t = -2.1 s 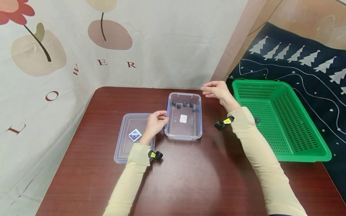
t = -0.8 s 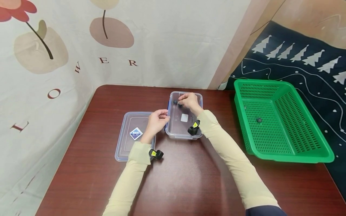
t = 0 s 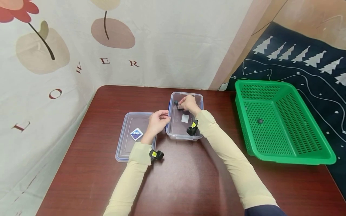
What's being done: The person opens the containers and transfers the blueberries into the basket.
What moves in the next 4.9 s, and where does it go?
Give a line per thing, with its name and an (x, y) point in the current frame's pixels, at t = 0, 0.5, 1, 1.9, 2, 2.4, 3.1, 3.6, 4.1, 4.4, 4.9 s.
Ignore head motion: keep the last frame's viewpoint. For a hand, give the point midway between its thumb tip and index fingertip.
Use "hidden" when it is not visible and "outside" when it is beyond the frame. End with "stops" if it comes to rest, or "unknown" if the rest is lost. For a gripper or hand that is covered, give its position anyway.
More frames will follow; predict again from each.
blueberry: (180, 107) (180, 105) (191, 93) (233, 89) (239, 90) (257, 95) (263, 105) (248, 111) stops
right hand: (174, 106) (175, 104) (187, 92) (229, 88) (234, 89) (253, 94) (262, 102) (255, 95) (231, 86) (218, 85) (200, 84)

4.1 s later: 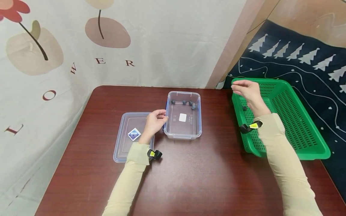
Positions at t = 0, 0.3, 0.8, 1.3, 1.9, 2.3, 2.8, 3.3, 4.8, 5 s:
blueberry: (174, 103) (174, 103) (174, 103) (174, 103) (174, 103) (174, 103) (174, 103) (173, 104) (197, 87) (206, 84)
right hand: (228, 85) (215, 83) (197, 83) (181, 89) (170, 97) (170, 99) (169, 101) (168, 105) (192, 87) (202, 85)

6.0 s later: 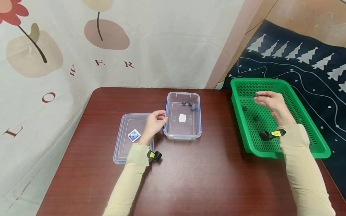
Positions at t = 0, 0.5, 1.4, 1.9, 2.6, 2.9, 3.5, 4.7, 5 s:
blueberry: (256, 95) (259, 102) (252, 113) stops
right hand: (251, 96) (253, 102) (231, 90) (206, 88) (182, 94) (178, 97) (177, 99) (177, 106) (175, 106)

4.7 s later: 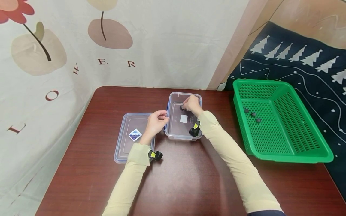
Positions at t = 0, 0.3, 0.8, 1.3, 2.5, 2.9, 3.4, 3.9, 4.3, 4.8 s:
blueberry: (183, 107) (182, 107) (183, 107) (188, 96) (253, 87) (263, 95) (263, 103) hidden hidden hidden
right hand: (178, 106) (177, 106) (178, 107) (183, 98) (249, 87) (259, 95) (259, 102) (257, 97) (236, 89) (207, 89)

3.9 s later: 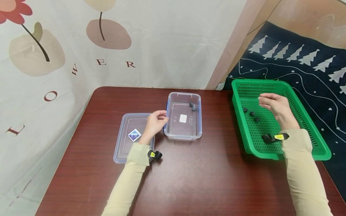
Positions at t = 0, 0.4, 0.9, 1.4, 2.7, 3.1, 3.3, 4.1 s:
blueberry: (191, 104) (191, 104) (191, 104) (191, 104) hidden hidden hidden (184, 109)
right hand: (255, 97) (235, 88) (206, 89) (187, 95) (182, 101) (181, 103) (182, 102) (179, 107)

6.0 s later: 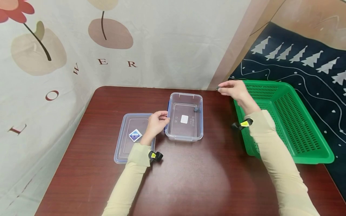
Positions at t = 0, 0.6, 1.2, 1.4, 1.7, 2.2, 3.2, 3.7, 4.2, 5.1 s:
blueberry: (218, 88) (248, 91) (261, 107) (261, 111) hidden hidden hidden hidden hidden hidden
blueberry: (196, 110) (196, 110) (196, 110) (196, 110) (196, 110) (196, 110) hidden hidden hidden (186, 110)
right hand: (215, 88) (243, 92) (257, 106) (258, 109) (258, 104) (229, 95) (186, 104) (186, 104) (185, 105) (183, 107)

